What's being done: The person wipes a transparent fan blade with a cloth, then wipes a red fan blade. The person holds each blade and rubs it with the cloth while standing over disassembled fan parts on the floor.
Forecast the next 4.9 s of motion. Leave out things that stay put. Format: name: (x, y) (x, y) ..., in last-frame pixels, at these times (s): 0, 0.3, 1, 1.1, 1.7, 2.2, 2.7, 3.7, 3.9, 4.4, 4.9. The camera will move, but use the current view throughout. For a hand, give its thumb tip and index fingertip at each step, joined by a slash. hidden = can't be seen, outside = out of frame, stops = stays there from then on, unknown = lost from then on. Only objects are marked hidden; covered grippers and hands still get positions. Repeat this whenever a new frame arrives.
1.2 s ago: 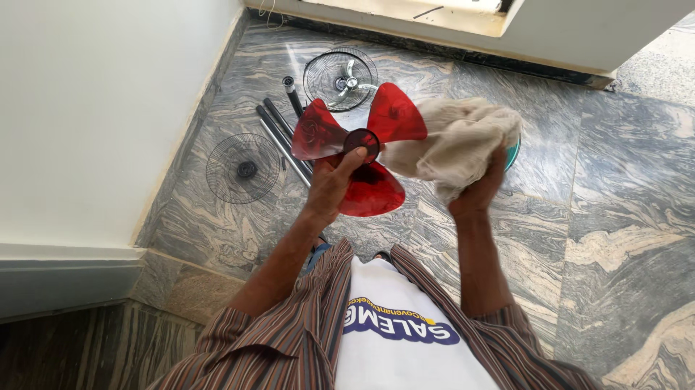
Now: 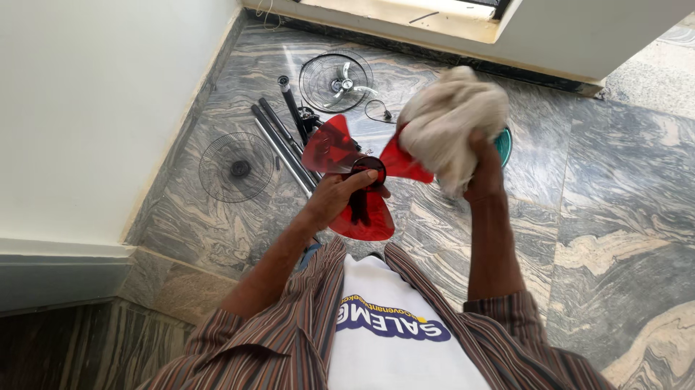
red three-blade fan propeller: (368, 173) (365, 174) (363, 182) (365, 181) (354, 138) (348, 156) (370, 149) (368, 147) (372, 141) (379, 161) (371, 168)
off-white cloth: (451, 125) (414, 157) (395, 199) (399, 191) (443, 139) (468, 111) (392, 185) (450, 138) (449, 133) (454, 129) (417, 158)
left hand: (375, 174)/(383, 178) (374, 179)/(372, 181) (372, 198)/(359, 195) (374, 195)/(362, 193) (358, 146)/(367, 149) (353, 160)/(355, 156) (382, 164)/(380, 150) (366, 148)/(370, 147) (373, 145)/(379, 144) (377, 164)/(379, 161) (380, 167)/(381, 166)
right hand: (438, 145)/(463, 91) (414, 156)/(423, 104) (395, 209)/(387, 179) (397, 204)/(391, 175) (441, 148)/(420, 130) (481, 113)/(483, 99) (385, 184)/(390, 157) (467, 131)/(461, 114) (457, 141)/(438, 123) (471, 119)/(464, 104) (421, 150)/(423, 130)

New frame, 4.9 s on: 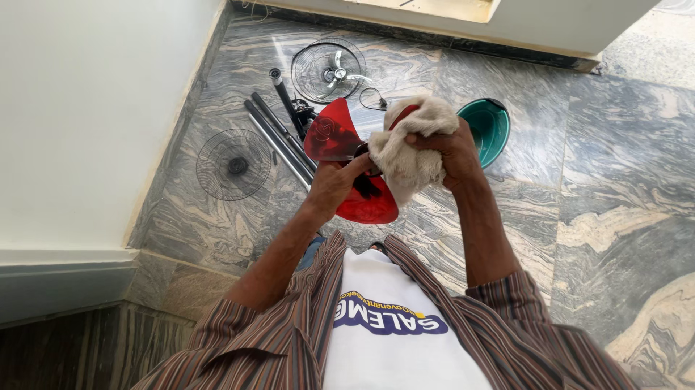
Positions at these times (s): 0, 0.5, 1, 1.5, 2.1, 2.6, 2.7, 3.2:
red three-blade fan propeller: (364, 159) (367, 171) (376, 177) (335, 138) (307, 162) (287, 185) (276, 175) (334, 169)
off-white cloth: (410, 146) (436, 133) (413, 190) (458, 184) (342, 155) (332, 126) (356, 112) (365, 152)
left hand: (373, 158)/(374, 156) (375, 168)/(374, 162) (390, 191)/(392, 178) (336, 138)/(339, 136) (255, 160)/(282, 152) (291, 185)/(298, 174) (278, 173)/(286, 161) (348, 189)/(352, 176)
right hand: (414, 138)/(415, 118) (438, 152)/(428, 116) (417, 192)/(415, 172) (471, 181)/(455, 156) (334, 186)/(335, 152) (327, 147)/(323, 116) (350, 122)/(352, 93) (368, 152)/(369, 131)

